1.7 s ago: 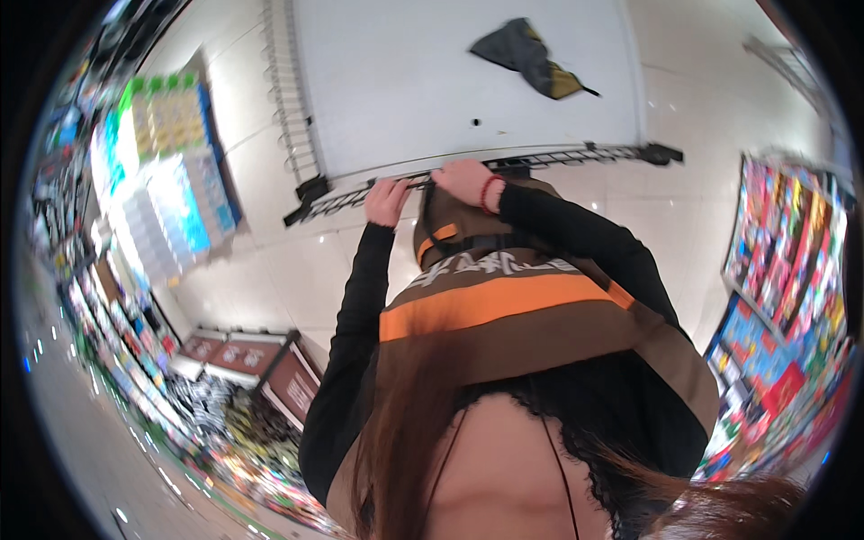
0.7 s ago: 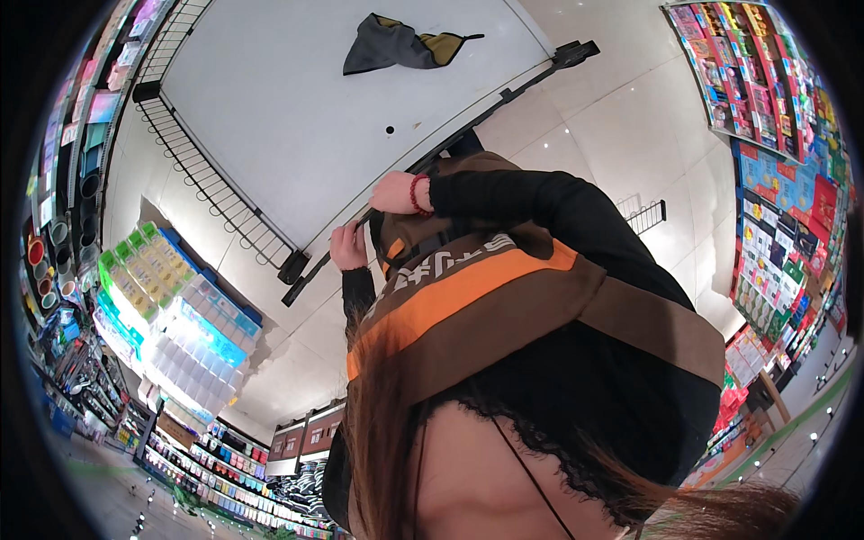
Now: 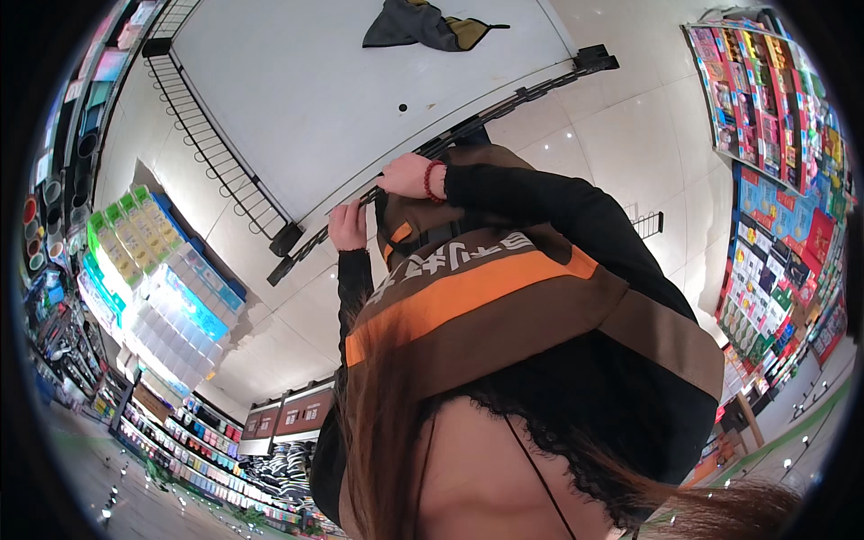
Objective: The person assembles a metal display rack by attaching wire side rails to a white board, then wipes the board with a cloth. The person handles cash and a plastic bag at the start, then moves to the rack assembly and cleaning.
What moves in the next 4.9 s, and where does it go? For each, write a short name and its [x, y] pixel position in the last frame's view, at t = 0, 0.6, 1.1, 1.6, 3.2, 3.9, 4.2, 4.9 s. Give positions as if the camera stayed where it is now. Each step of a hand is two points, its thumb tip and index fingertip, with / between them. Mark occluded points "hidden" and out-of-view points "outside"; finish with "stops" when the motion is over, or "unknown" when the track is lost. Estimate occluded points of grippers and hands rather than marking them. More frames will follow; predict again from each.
black wire side rail: [432, 148] [431, 148] [436, 143] [429, 146] [420, 147] [423, 143] [437, 130] [472, 114]
left hand: [362, 206]/[358, 201] [359, 207]/[355, 201] [358, 203]/[355, 199] [365, 197]/[363, 192] [376, 186]/[372, 182] [378, 182]/[376, 181] [372, 185]/[372, 183] [429, 116]/[426, 94]
right hand: [390, 187]/[391, 183] [390, 186]/[390, 183] [390, 184]/[390, 179] [395, 179]/[398, 173] [492, 119]/[500, 113] [480, 122]/[491, 114] [472, 122]/[478, 106] [514, 269]/[516, 277]

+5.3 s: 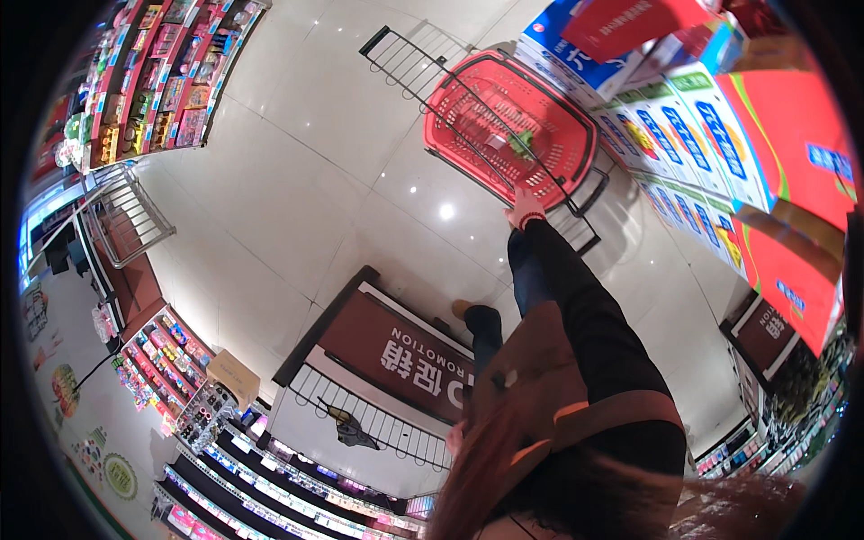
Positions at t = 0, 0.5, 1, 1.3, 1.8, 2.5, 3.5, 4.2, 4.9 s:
black wire side rail: [473, 124] [428, 106] [244, 238] [169, 291] [178, 353] [224, 442] [259, 440] [265, 421] [264, 423]
left hand: [469, 426]/[463, 418] [472, 418]/[467, 411] [339, 378]/[342, 375] [200, 330]/[176, 330] [194, 379]/[192, 383] [230, 410]/[230, 404] [261, 421]/[265, 414] [259, 418]/[260, 412] [258, 423]/[260, 418]
right hand: [503, 212]/[519, 191] [501, 191]/[523, 187] [434, 148]/[483, 133] [227, 224]/[237, 200] [148, 338]/[139, 329] [223, 431]/[228, 432] [257, 435]/[262, 433] [258, 431]/[261, 432] [256, 438]/[257, 439]

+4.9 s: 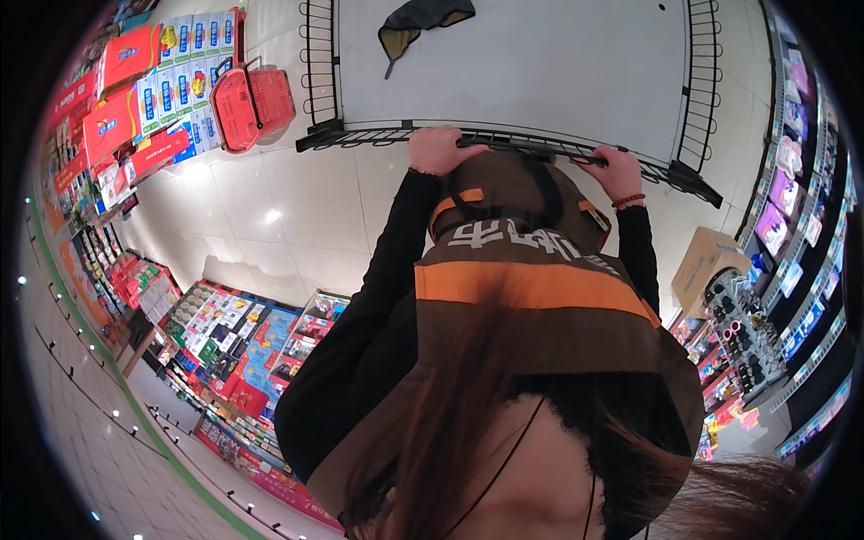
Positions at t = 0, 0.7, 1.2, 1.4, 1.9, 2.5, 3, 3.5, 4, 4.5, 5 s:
left hand: [483, 150]/[451, 147] [477, 150]/[444, 149] [468, 141]/[436, 138] [461, 141]/[428, 139] [460, 143]/[428, 141] [458, 139]/[428, 137] [459, 146]/[428, 144] stops
right hand: [578, 161]/[597, 161] [570, 161]/[590, 158] [552, 154]/[573, 149] [551, 156]/[573, 152] [548, 160]/[571, 157] [548, 155]/[571, 153] [549, 164]/[572, 161] stops

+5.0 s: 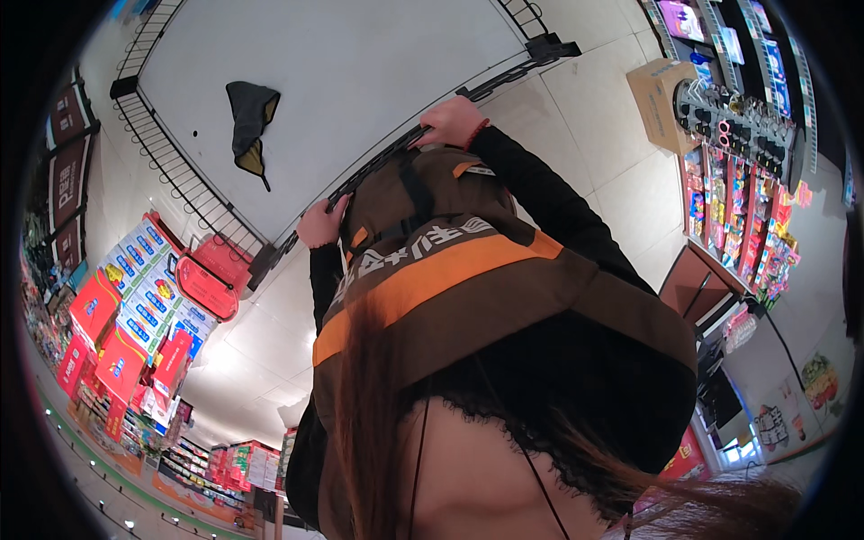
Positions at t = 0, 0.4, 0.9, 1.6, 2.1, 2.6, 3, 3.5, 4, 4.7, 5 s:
black wire side rail: [394, 148] [389, 145] [388, 152] [369, 179] stops
gray and yellow cloth: [251, 124] [251, 124] [251, 124] [251, 124] [281, 163] [209, 123] [255, 150] [276, 180] [260, 146] [242, 102] [259, 135]
left hand: [348, 196]/[327, 215] [358, 182]/[340, 199] [365, 179]/[350, 194] [274, 232]/[260, 244] [269, 246]/[259, 271] [270, 246]/[258, 269] [273, 243]/[256, 267] [263, 274]/[266, 273] [261, 273]/[269, 263] [267, 279]/[273, 269] [266, 278]/[272, 269]
right hand: [413, 147]/[431, 126] [417, 134]/[432, 116] [423, 138]/[437, 120] [295, 143]/[299, 101] [290, 177]/[267, 166] [207, 135]/[193, 120] [258, 159]/[238, 147] [278, 195]/[261, 171] [205, 106]/[202, 84] [235, 91]/[231, 69] [266, 154]/[252, 132]

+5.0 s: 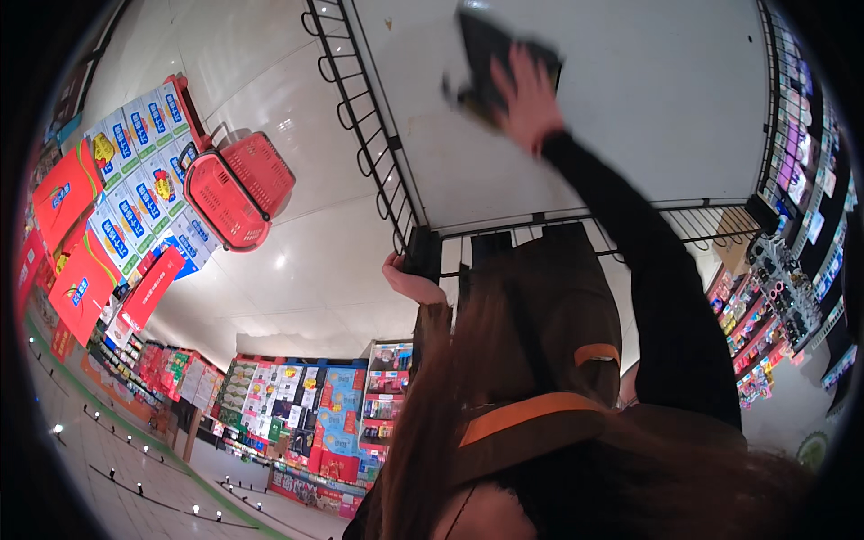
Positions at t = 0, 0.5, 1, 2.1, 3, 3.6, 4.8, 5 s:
gray and yellow cloth: [502, 70] outside [597, 48] [671, 26] [539, 81] outside hidden [750, 8]
left hand: [388, 266]/[396, 252] [382, 268]/[372, 259] [383, 262]/[388, 247] [280, 80]/[260, 70] [299, 31]/[306, 41] [314, 24]/[320, 33] [300, 40]/[313, 49] [298, 42]/[311, 51]
right hand: [497, 103]/[499, 59] outside [594, 63]/[599, 32] [634, 30]/[658, 15] [543, 130]/[526, 79] [404, 21]/outside unknown

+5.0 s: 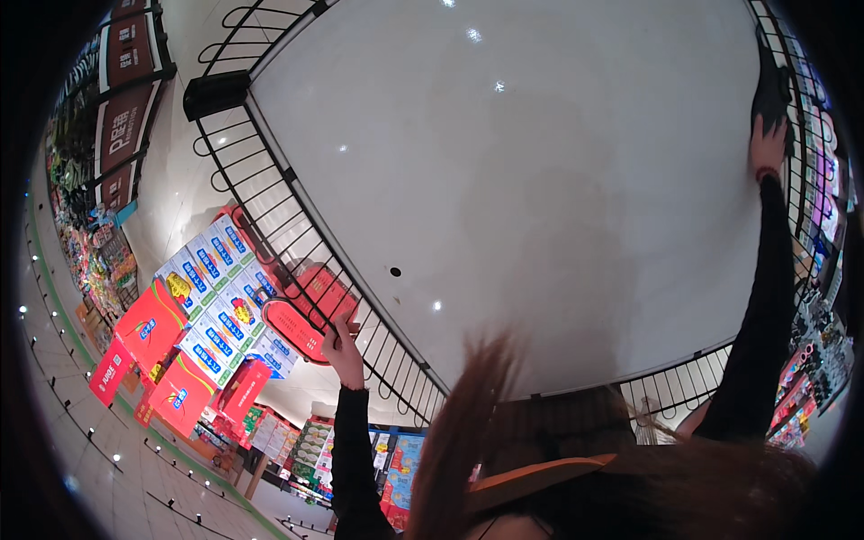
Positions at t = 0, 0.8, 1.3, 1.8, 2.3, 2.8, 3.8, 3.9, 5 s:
gray and yellow cloth: [769, 97] [594, 277] [633, 321] [533, 299] [333, 356] [156, 252] [113, 141] [112, 138] [113, 223]
left hand: [337, 321]/[348, 314] [359, 351]/[324, 345] [442, 453]/[417, 461] [432, 430]/[427, 429] [414, 396]/[411, 390] [175, 438]/[186, 428] [58, 296]/[55, 290] [61, 303]/[58, 297] [99, 303]/[101, 298]
right hand: [759, 112]/[777, 109] [605, 294]/[602, 276] [602, 316]/[633, 326] [504, 311]/[509, 302] [367, 384]/[363, 367] [150, 254]/[143, 236] [128, 140]/[127, 133] [116, 142]/[111, 141] [109, 221]/[111, 217]

